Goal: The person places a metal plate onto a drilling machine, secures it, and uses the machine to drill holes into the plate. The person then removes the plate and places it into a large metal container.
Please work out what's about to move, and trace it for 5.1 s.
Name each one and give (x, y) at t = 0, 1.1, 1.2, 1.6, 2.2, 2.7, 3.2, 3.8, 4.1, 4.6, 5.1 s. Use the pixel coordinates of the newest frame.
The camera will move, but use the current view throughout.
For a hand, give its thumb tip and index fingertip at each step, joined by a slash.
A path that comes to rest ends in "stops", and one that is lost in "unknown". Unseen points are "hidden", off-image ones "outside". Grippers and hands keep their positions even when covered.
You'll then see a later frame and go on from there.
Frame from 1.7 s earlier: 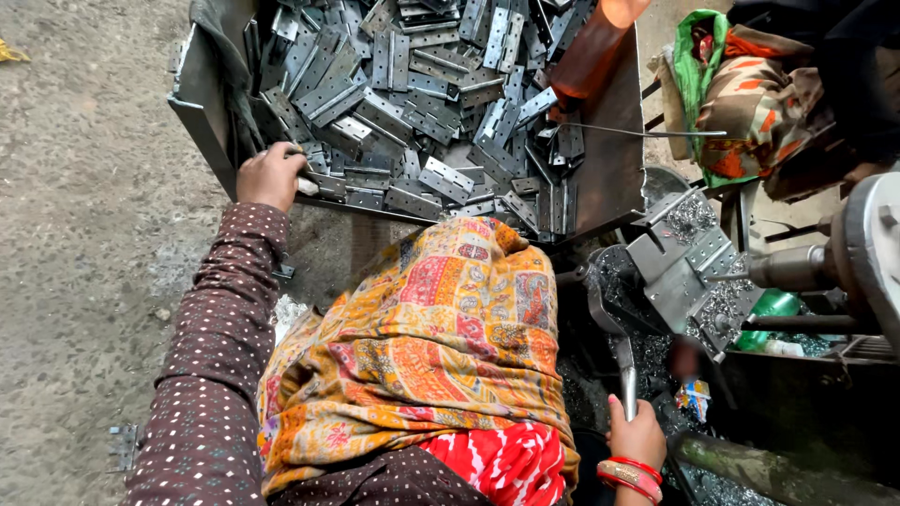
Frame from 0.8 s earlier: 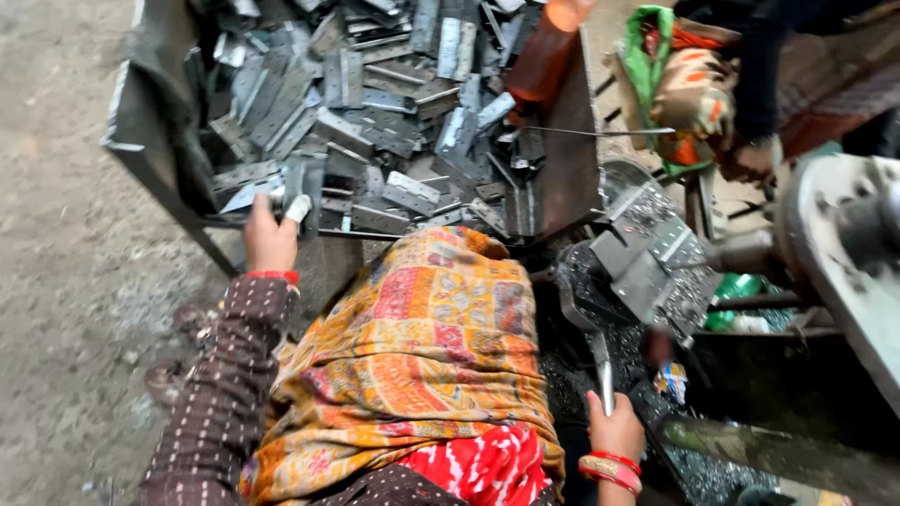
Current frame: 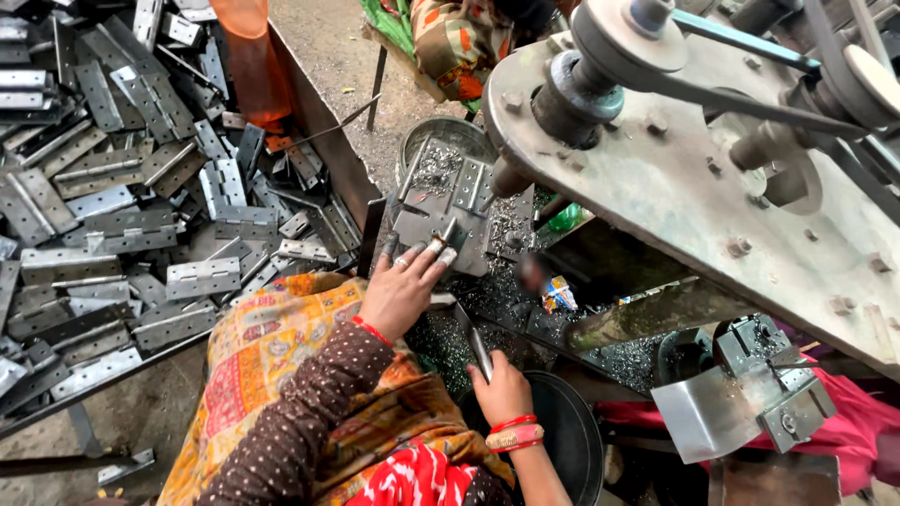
metal drill press lever: (478, 349) (456, 359) (461, 356) (451, 359) (451, 363) (456, 355) (467, 346) (465, 340) (464, 344) (456, 354) (454, 355)
steel hinge plate: (442, 243) (463, 227) (463, 220) (467, 213) (471, 203) (478, 183) (472, 239) (455, 226) (466, 238) (463, 230) (464, 223)
left hand: (432, 284)/(441, 252) (455, 250)/(451, 233) (456, 248)/(452, 231) (460, 237)/(456, 227) (459, 230)/(459, 224) (465, 219)/(463, 216) (459, 277)/(460, 258) (468, 253)/(473, 232) (461, 260)/(453, 238) (456, 252)/(454, 235) (455, 245)/(453, 229)
right hand: (469, 366)/(490, 362) (449, 375)/(464, 375) (454, 374)/(471, 374) (447, 376)/(463, 371) (446, 378)/(460, 377) (450, 370)/(464, 371) (457, 366)/(479, 368) (455, 364)/(476, 367) (454, 367)/(475, 370) (449, 369)/(463, 375) (448, 370)/(463, 371)

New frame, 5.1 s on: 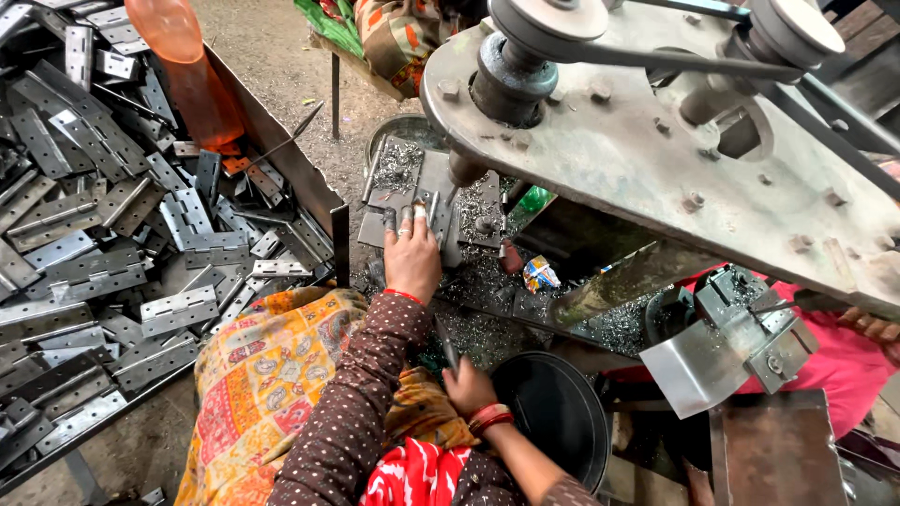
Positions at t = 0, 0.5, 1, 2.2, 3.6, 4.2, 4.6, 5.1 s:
metal drill press lever: (449, 351) (457, 338) (453, 342) (453, 343) (472, 339) (464, 342) (461, 342) (452, 355)
steel hinge plate: (435, 219) (435, 209) (435, 204) (432, 186) (437, 176) stops
steel hinge plate: (180, 312) (180, 312) (180, 312) (180, 312) (135, 321) (395, 236) (436, 239) (438, 222)
left hand: (428, 243)/(423, 227) (428, 238)/(425, 229) (431, 233)/(427, 223) (426, 234)/(424, 224) (192, 310)/(196, 305) (397, 242)/(386, 217) (436, 272)/(429, 250) (427, 247)/(425, 228)
right hand: (445, 367)/(460, 365) (451, 366)/(473, 365) (450, 368)/(467, 367) (449, 367)/(467, 365) (464, 363)/(481, 366) (456, 364)/(475, 361) (452, 366)/(473, 363) (447, 374)/(463, 369)

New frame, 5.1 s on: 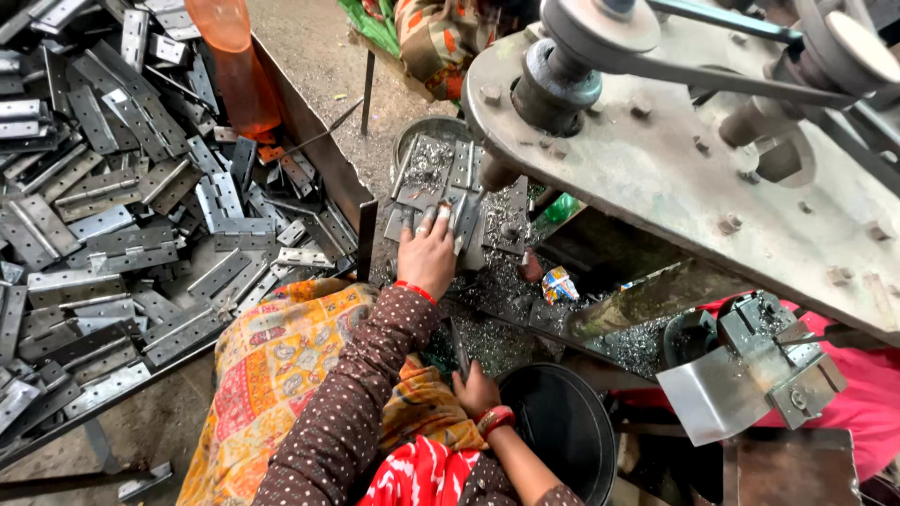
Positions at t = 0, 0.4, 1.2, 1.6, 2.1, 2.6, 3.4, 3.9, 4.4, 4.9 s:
metal drill press lever: (460, 354) (458, 354) (461, 350) (453, 354) (472, 338) (469, 340) (463, 345) stops
steel hinge plate: (460, 219) (463, 207) (466, 192) (463, 183) (463, 219) (466, 225) (458, 218) (461, 212) (463, 207) (464, 189)
left hand: (446, 245)/(445, 226) (455, 230)/(452, 219) (453, 227)/(452, 217) (452, 220)/(451, 214) (449, 265)/(451, 242) (471, 249)/(475, 238) (459, 235)/(451, 217) (452, 236)/(450, 223) stops
right hand: (454, 372)/(470, 370) (453, 372)/(469, 371) (456, 371)/(470, 366) (448, 371)/(464, 371) (461, 354)/(482, 356) (459, 359)/(479, 359) (457, 364)/(474, 365) stops

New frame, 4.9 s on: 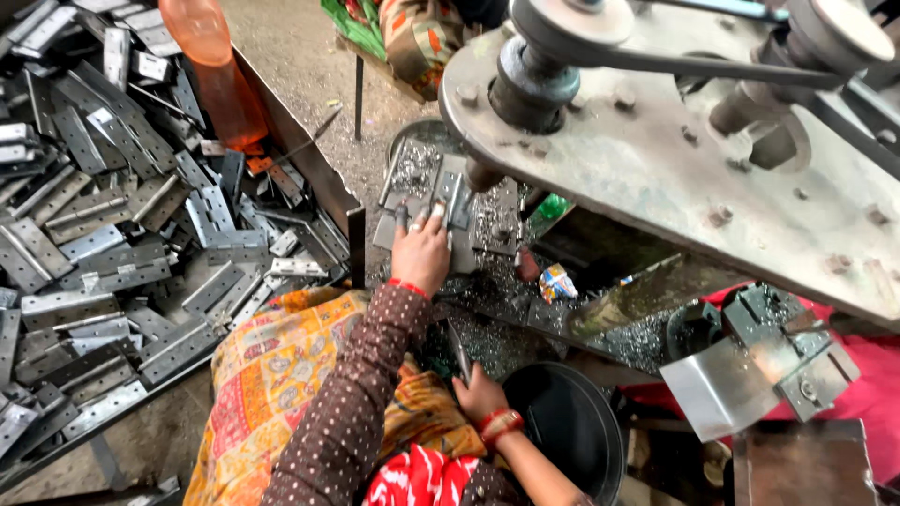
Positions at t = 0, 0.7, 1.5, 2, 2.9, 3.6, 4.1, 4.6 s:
steel hinge plate: hidden hidden (145, 339) (364, 235) (449, 226) (455, 215) (457, 200) (454, 190)
left hand: (440, 240)/(440, 233) (379, 268)/(380, 251) (172, 345)/(169, 328) (347, 253)/(348, 223) (440, 256)/(437, 239) (447, 247)/(445, 232) (449, 238)/(448, 231) (452, 228)/(449, 223)

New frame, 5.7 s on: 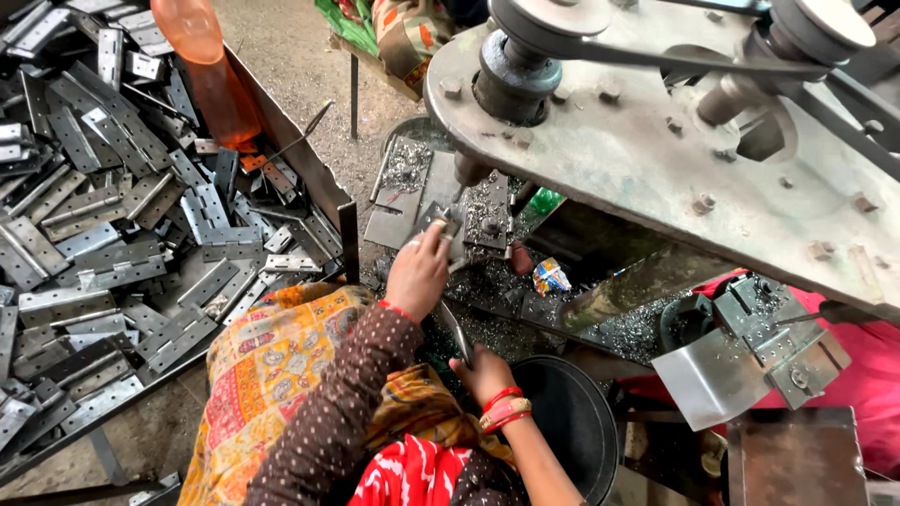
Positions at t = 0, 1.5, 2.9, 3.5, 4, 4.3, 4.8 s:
steel hinge plate: (439, 225) (443, 207) (442, 175) stops
steel hinge plate: (176, 343) (176, 343) (176, 343) (198, 340) (382, 227) (435, 238) (438, 225)
left hand: (438, 251)/(440, 233) (437, 238)/(434, 226) (263, 294)/(259, 278) (197, 358)/(184, 341) (383, 256)/(382, 229) (436, 268)/(419, 244) (431, 250)/(428, 233)

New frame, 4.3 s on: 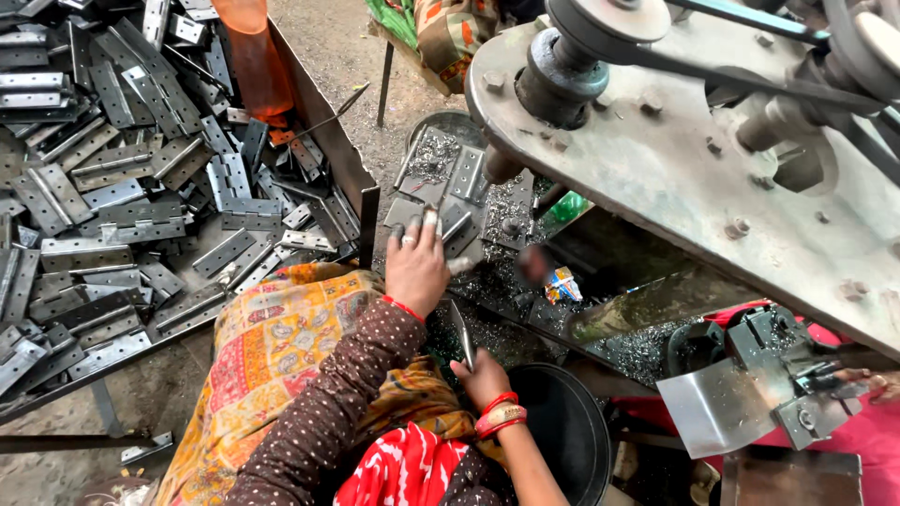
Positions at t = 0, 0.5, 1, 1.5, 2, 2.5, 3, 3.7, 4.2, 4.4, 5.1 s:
metal drill press lever: (465, 339) (463, 336) (464, 327) (456, 347) (455, 342) (453, 352) (460, 344) (451, 354) (466, 335) (466, 333) (459, 339)
steel hinge plate: (453, 229) (457, 216) (456, 212) (459, 212) (463, 195) (467, 191) (466, 184) (466, 180) (459, 227) (462, 255) (453, 240)
left hand: (450, 259)/(436, 233) (447, 240)/(445, 224) (447, 239)/(446, 225) (447, 239)/(445, 225) (451, 230)/(450, 223) (454, 219)/(452, 210) (455, 221)/(453, 216) (456, 221)/(453, 219) (449, 274)/(453, 254) (455, 280)/(457, 265) (448, 262)/(441, 226)

